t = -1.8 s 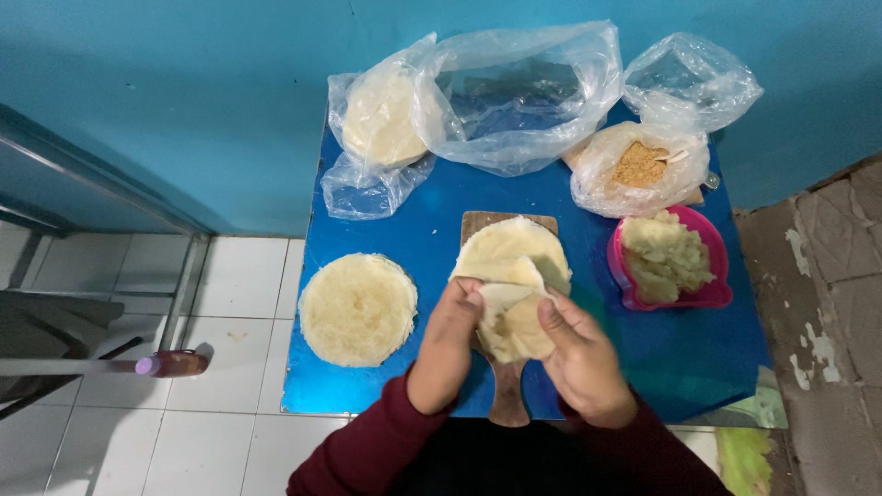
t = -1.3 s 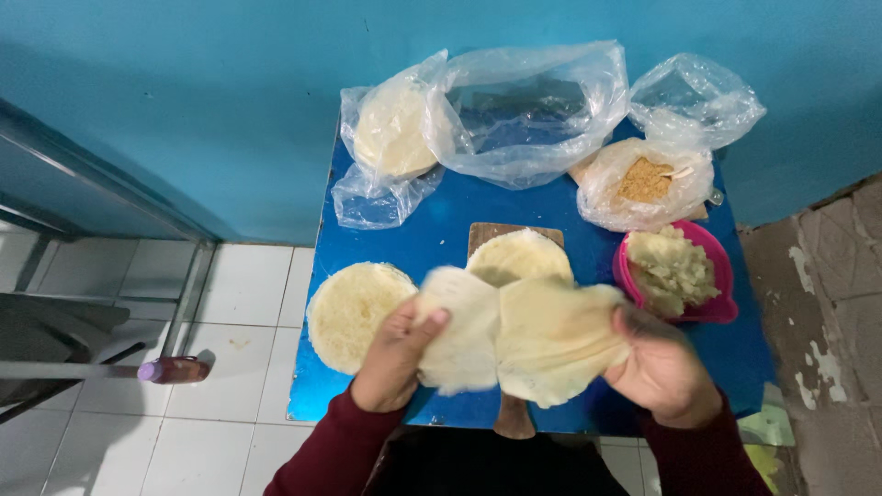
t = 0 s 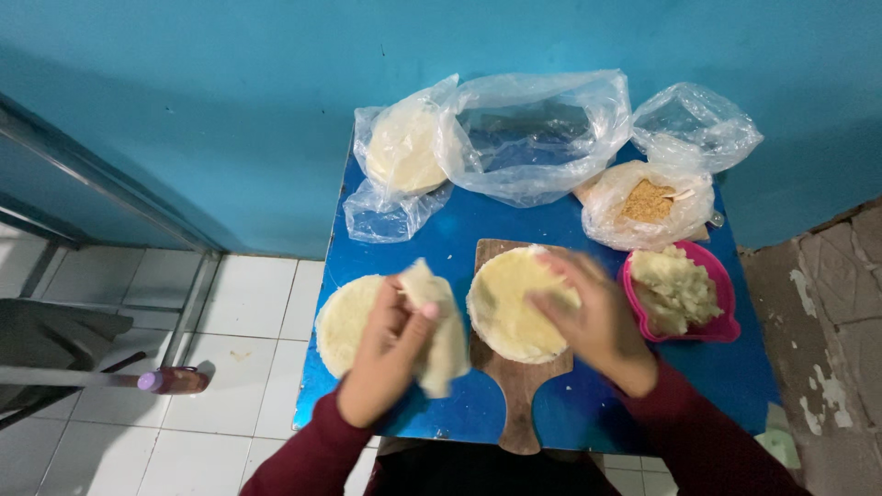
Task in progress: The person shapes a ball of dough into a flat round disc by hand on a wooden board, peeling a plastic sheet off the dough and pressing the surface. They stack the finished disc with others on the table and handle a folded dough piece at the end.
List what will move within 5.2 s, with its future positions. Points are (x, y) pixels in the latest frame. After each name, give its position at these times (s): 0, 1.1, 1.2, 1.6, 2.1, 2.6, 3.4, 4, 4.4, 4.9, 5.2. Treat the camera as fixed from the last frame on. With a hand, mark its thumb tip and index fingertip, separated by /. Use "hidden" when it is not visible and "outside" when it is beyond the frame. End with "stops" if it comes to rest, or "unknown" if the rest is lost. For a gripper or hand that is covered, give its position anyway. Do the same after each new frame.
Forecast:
stack of round dough wrappers: (347, 324) (347, 324) (347, 324) (347, 324) (389, 329) (400, 318) (486, 300) (489, 305) (497, 316) (502, 319) (492, 320)
thin round dough wrapper: (437, 328) (539, 305) stops
left hand: (432, 308)/(430, 281) (504, 286)/(487, 257) (505, 296)/(486, 254) (502, 318)/(489, 259) (380, 319)/(379, 291) (388, 306)/(377, 294) (461, 333)/(477, 288) (488, 345)/(469, 285) (489, 350)/(476, 290) (489, 355)/(487, 297) (468, 344)/(466, 285)
right hand: (527, 311)/(535, 256) (541, 274)/(540, 255) (541, 279)/(540, 253) (544, 295)/(555, 249) (488, 336)/(481, 283) (503, 318)/(504, 294) (485, 351)/(495, 331) (506, 347)/(505, 335) (506, 373)/(525, 284) (520, 340)/(516, 292) (550, 319)/(513, 298)

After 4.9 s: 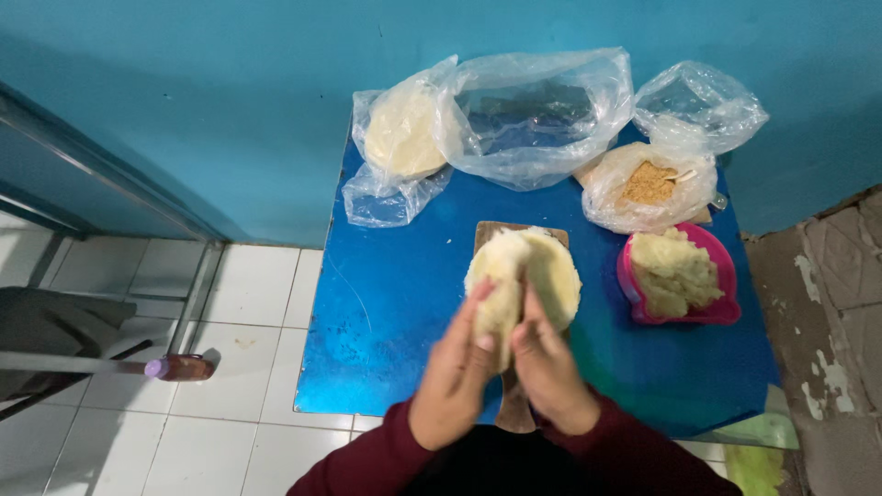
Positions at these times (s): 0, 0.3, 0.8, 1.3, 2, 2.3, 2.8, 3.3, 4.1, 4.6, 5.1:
stack of round dough wrappers: (498, 296) (488, 299) (444, 338) (369, 327) (394, 323) (411, 318) (471, 296) (458, 302) (483, 314) (460, 306) (491, 303)
thin round dough wrapper: hidden (520, 336) (539, 338) (533, 284) (518, 282) (512, 277) (521, 273) stops
left hand: (488, 337)/(486, 280) (467, 326)/(465, 268) (393, 318)/(421, 279) (322, 329)/(336, 285) (356, 327)/(376, 290) (379, 326)/(393, 286) (462, 346)/(465, 297) (428, 322)/(442, 296) (459, 350)/(470, 330) (404, 317)/(422, 293) (459, 342)/(474, 324)
right hand: (519, 323)/(516, 276) (550, 302)/(513, 282) (581, 307)/(537, 303) (556, 263)/(536, 261) (536, 256)/(536, 228) (530, 263)/(528, 244) (473, 326)/(479, 321) (498, 325)/(496, 310) (538, 305)/(505, 296) (548, 308)/(527, 293) (487, 343)/(498, 307)

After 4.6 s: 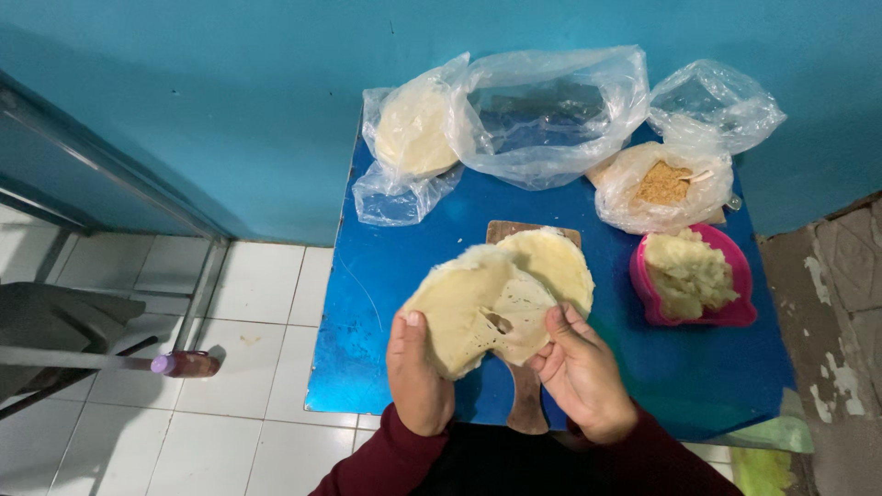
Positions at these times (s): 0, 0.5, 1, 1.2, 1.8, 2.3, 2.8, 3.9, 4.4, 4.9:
stack of round dough wrappers: (471, 306) (503, 304) (491, 310) (467, 318) (393, 294) (319, 301) (336, 298) (415, 307) (464, 307) (450, 312)
thin torn dough wrapper: hidden hidden (509, 329) (501, 326) (491, 317) (586, 288) (535, 287) stops
left hand: (414, 317)/(432, 293) (470, 342)/(485, 325) (448, 342)/(463, 322) (428, 340)/(440, 319) (335, 335)/(346, 285) (275, 345)/(273, 301) (292, 324)/(298, 289) (383, 315)/(399, 286) (423, 321)/(460, 289) (432, 326)/(435, 283)
right hand: (559, 309)/(537, 293) (496, 343)/(508, 307) (512, 316)/(515, 307) (515, 322)/(512, 297) (541, 305)/(518, 286) (588, 271)/(571, 277) (552, 252)/(539, 221) (492, 305)/(485, 256) (453, 330)/(460, 315) (505, 310)/(500, 300)

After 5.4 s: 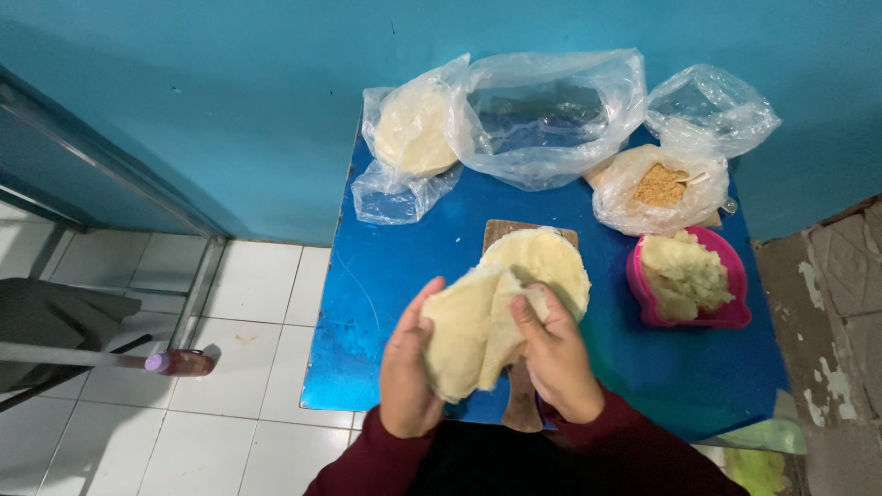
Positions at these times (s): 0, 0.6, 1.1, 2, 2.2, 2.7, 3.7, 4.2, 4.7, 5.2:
stack of round dough wrappers: (459, 333) (355, 314) (370, 321) (392, 319) (400, 318) (391, 322) (415, 304) (468, 297) stops
thin round dough wrapper: (506, 327) (606, 311) (525, 286) (528, 280) stops
left hand: (428, 323)/(441, 282) (316, 319)/(332, 277) (331, 323)/(340, 279) (353, 319)/(362, 279) (357, 318)/(367, 279) (354, 321)/(362, 282) (388, 308)/(392, 267) (458, 330)/(440, 282) (484, 346)/(421, 282) (473, 332)/(412, 276)
right hand: (521, 297)/(507, 289) (592, 271)/(585, 277) (531, 262)/(529, 232) (529, 282)/(532, 269) (515, 338)/(521, 317) (532, 343)/(532, 321) (483, 343)/(475, 276) (478, 340)/(481, 324) (486, 342)/(480, 330) (498, 336)/(494, 328)

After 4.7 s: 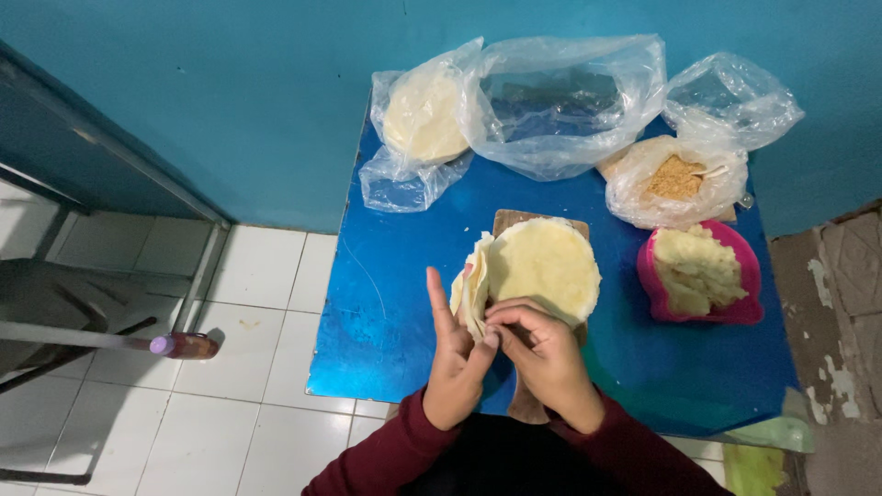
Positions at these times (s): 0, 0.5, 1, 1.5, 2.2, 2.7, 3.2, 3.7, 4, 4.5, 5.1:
stack of round dough wrappers: (471, 289) (475, 294) (461, 304) (469, 321) (351, 292) (371, 294) (406, 295) (433, 295) (474, 290) stops
thin round dough wrapper: hidden hidden (494, 305) (521, 326) (597, 275) (541, 276) (542, 265) (550, 267) stops
left hand: (491, 337)/(428, 271) (480, 323)/(419, 265) (447, 315)/(397, 263) (448, 320)/(401, 259) (326, 305)/(301, 262) (348, 309)/(323, 264) (388, 308)/(364, 258) (421, 311)/(399, 259) (456, 330)/(446, 277) (481, 354)/(445, 283) (490, 347)/(446, 284)
right hand: (492, 333)/(487, 321) (504, 328)/(500, 320) (510, 318)/(507, 312) (543, 305)/(505, 290) (631, 248)/(587, 241) (545, 258)/(533, 242) (503, 307)/(523, 300) (498, 303)/(505, 301) (470, 332)/(481, 317) (491, 329)/(492, 319) (498, 331)/(497, 324)

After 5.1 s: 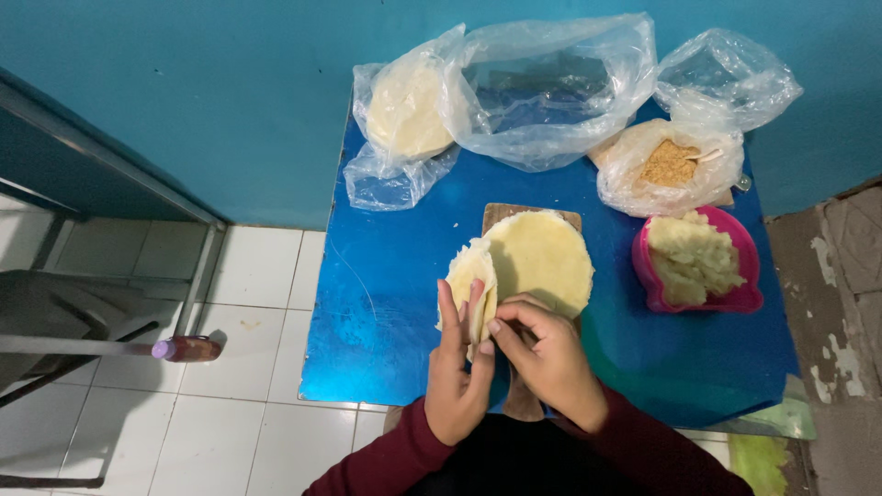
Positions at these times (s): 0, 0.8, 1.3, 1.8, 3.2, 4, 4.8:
stack of round dough wrappers: (471, 289) (473, 288) (481, 285) (451, 311) (440, 215) (443, 184) (443, 186)
thin round dough wrapper: hidden hidden (514, 313) (528, 314) (530, 266) stops
left hand: (484, 343)/(437, 282) (466, 332)/(432, 271) (490, 347)/(453, 287) (412, 304)/(406, 253) (396, 188)/(419, 167) (408, 179)/(430, 152) (398, 180)/(433, 159)
right hand: (492, 326)/(491, 319) (496, 326)/(499, 321) (503, 331)/(489, 290) (565, 284)/(519, 268) (534, 263)/(522, 201) (539, 272)/(544, 196) (551, 240)/(552, 221)

